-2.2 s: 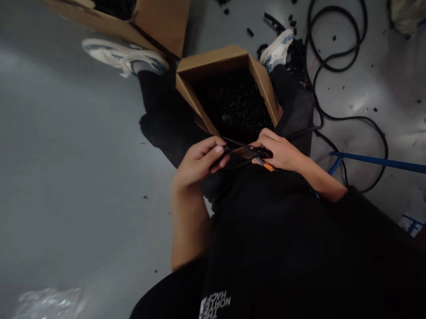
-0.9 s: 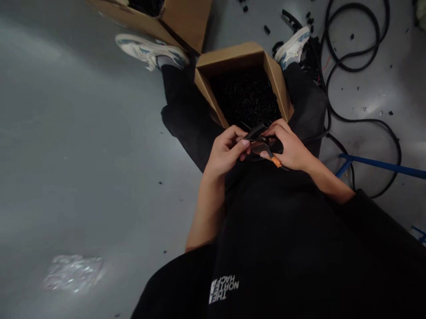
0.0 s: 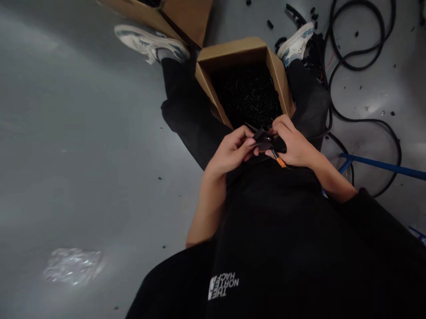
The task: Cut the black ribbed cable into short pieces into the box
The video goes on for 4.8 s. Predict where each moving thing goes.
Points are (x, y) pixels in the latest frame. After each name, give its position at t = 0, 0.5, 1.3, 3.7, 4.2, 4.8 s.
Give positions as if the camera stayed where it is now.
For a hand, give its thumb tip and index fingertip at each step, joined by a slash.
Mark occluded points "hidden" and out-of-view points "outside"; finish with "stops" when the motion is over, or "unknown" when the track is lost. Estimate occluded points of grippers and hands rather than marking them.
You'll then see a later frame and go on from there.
black ribbed cable: (258, 136) (258, 133) (239, 147) hidden (262, 128) (252, 131)
black and orange scissors: (270, 145) (268, 145) (269, 142) (277, 137) (287, 142) (271, 146)
left hand: (257, 140)/(251, 144) (257, 139)/(248, 140) (230, 126)/(224, 130) unknown
right hand: (265, 153)/(265, 138) (262, 152)/(263, 138) (265, 154)/(265, 142) (270, 141)/(272, 133) (277, 151)/(279, 139) (262, 150)/(268, 143)

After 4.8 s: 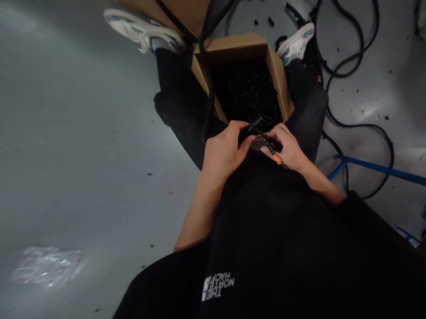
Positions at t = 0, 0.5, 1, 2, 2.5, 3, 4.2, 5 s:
black ribbed cable: (250, 128) (210, 100) (209, 98) (212, 101) (212, 101) (214, 101) (216, 94) (220, 94)
left hand: (249, 138)/(245, 128) (251, 134)/(252, 133) (249, 136)/(247, 147) (264, 131)/(250, 124) (262, 136)/(256, 135) (254, 133)/(252, 137) (263, 133)/(255, 135) (261, 140)/(252, 145)
right hand: (260, 148)/(266, 141) (257, 150)/(266, 139) (257, 157)/(264, 143) (263, 148)/(270, 140) (260, 148)/(271, 139) (259, 150)/(268, 141) (259, 146)/(270, 137) (261, 156)/(268, 143)

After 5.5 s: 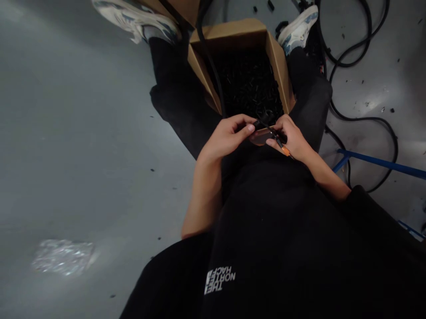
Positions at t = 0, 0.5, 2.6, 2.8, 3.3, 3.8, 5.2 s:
black ribbed cable: (216, 84) (214, 79) (225, 73) (214, 79) (205, 82) (201, 87) (222, 88)
black and orange scissors: (276, 136) (274, 134) (283, 126) (284, 131) (290, 128) (281, 132) (271, 147)
left hand: (258, 126)/(256, 129) (256, 116)/(254, 119) (268, 134)/(266, 119) (267, 132)/(270, 122) (271, 132)/(271, 130) (260, 122)/(260, 115) (258, 141)/(248, 153)
right hand: (266, 143)/(273, 133) (265, 139)/(274, 132) (270, 127)/(268, 120) (273, 126)/(271, 120) (277, 125)/(278, 124) (272, 136)/(273, 129) (264, 150)/(265, 143)

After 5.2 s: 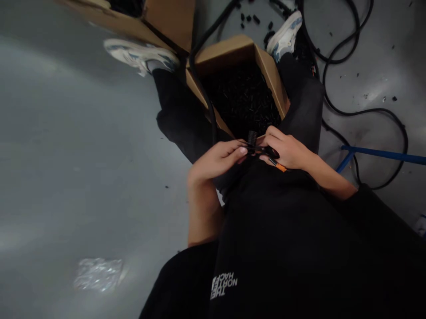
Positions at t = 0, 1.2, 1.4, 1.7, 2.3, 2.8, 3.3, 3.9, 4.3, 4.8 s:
black ribbed cable: (209, 105) (214, 91) (212, 89) (203, 98) (201, 92) (202, 94) (212, 95) (196, 102) (204, 93) (216, 94)
black and orange scissors: (266, 152) (266, 144) (265, 142) (265, 141) (267, 136) (267, 138) (266, 142) (262, 136) (261, 142) (269, 142)
left hand: (250, 149)/(244, 161) (254, 142)/(249, 143) (248, 138)/(244, 139) (256, 136)/(248, 136) (231, 126)/(234, 124) (247, 133)/(243, 127) (249, 139)/(245, 138) (239, 130)/(234, 125) (244, 134)/(243, 126) (255, 137)/(253, 139)
right hand: (259, 156)/(260, 149) (258, 145)/(260, 136) (258, 146)/(261, 136) (257, 146)/(261, 135) (263, 144)/(264, 134) (264, 144)/(264, 136) (257, 148)/(261, 137) (258, 144)/(261, 134) (259, 146)/(259, 138) (259, 144)/(263, 133)

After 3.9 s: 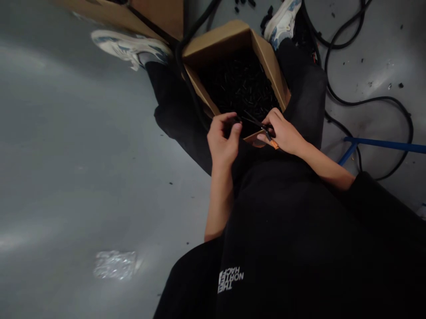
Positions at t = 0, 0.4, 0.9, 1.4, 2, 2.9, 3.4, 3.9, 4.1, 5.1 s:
black ribbed cable: (193, 94) (201, 84) (214, 84) (200, 91) (200, 86) (199, 93) (193, 75) (197, 79) (195, 78) (183, 98)
black and orange scissors: (264, 129) (263, 135) (271, 136) (266, 133) (264, 133) (271, 135) (267, 136) (266, 135) stops
left hand: (240, 123)/(234, 118) (246, 127)/(244, 119) (257, 130)/(254, 132) (256, 126)/(248, 127) (248, 127)/(244, 118) (247, 127)/(245, 126) (244, 122)/(238, 117) (253, 125)/(248, 120) (253, 127)/(240, 112) (249, 129)/(245, 126)

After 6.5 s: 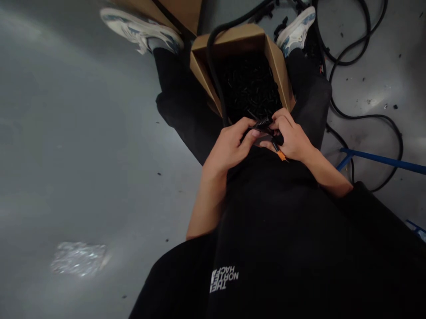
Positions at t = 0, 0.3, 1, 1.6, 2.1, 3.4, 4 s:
black ribbed cable: (216, 84) (210, 86) (210, 81) (220, 82) (200, 92) (224, 84) (202, 90)
black and orange scissors: (273, 138) (272, 136) (267, 136) (267, 137) (264, 135) (275, 139) (272, 136)
left hand: (260, 130)/(260, 130) (255, 129)/(254, 126) (254, 124)/(249, 115) (253, 132)/(252, 133) (250, 129)/(245, 127) (261, 134)/(257, 134) (254, 129)/(253, 127)
right hand: (258, 147)/(266, 129) (258, 149)/(267, 131) (258, 140)/(264, 131) (253, 142)/(261, 128) (250, 143)/(260, 131) (262, 145)/(269, 130) (257, 143)/(269, 132)

